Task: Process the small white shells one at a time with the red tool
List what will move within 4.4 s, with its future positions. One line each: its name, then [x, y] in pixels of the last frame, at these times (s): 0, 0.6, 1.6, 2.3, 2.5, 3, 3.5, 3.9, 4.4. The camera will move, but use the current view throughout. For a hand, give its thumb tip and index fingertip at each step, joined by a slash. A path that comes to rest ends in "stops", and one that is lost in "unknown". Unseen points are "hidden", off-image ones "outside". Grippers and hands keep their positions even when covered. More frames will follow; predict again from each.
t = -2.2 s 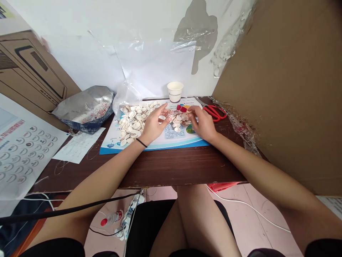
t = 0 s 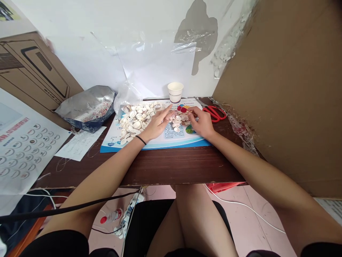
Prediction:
small red tool: [183, 109] [180, 112] [179, 112] [177, 115] [178, 115] [179, 115] [179, 116] [179, 116] [180, 120]
left hand: [170, 118]/[174, 105] [149, 118]/[151, 118] [169, 116]/[171, 118] [171, 121]/[174, 117] [171, 120]/[174, 116] [171, 118]/[173, 116] [173, 120]/[174, 118] [174, 121]/[176, 118] [173, 120]/[177, 117]
right hand: [188, 112]/[185, 113] [187, 115]/[183, 114] [186, 116]/[182, 114] [184, 118]/[180, 117] [186, 117]/[181, 116] [187, 115]/[181, 116] [184, 117]/[180, 116] [184, 117]/[180, 117] [183, 122]/[184, 120]

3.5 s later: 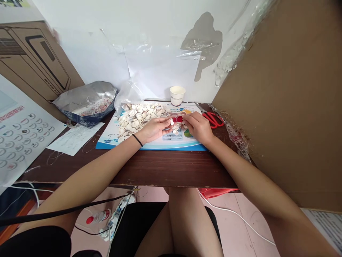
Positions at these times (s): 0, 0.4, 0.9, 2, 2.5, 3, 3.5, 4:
left hand: [172, 122]/[174, 121] [173, 123]/[176, 121] [173, 122]/[176, 120] [171, 125]/[176, 118] [170, 123]/[175, 117] [168, 121]/[172, 114] [170, 122]/[174, 117] [171, 124]/[175, 119]
right hand: [184, 121]/[179, 119] [184, 120]/[180, 120] [182, 125]/[183, 124] stops

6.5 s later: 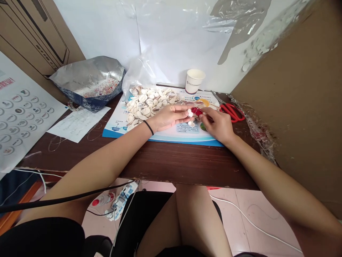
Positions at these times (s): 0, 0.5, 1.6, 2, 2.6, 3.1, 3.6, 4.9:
left hand: [189, 115]/[196, 108] [190, 115]/[194, 109] [193, 115]/[194, 115] [193, 115]/[193, 116] [191, 112]/[190, 116] [192, 112]/[189, 117] [192, 112]/[191, 116] [190, 115]/[194, 113]

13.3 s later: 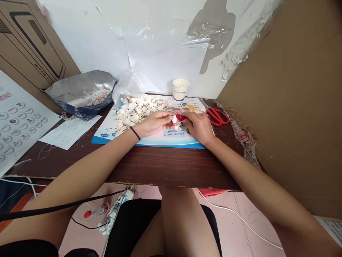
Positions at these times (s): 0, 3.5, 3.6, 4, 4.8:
right hand: [185, 119]/[180, 116] [113, 240]/[119, 246] [153, 182]/[155, 186] [181, 123]/[180, 119] [183, 119]/[178, 114]

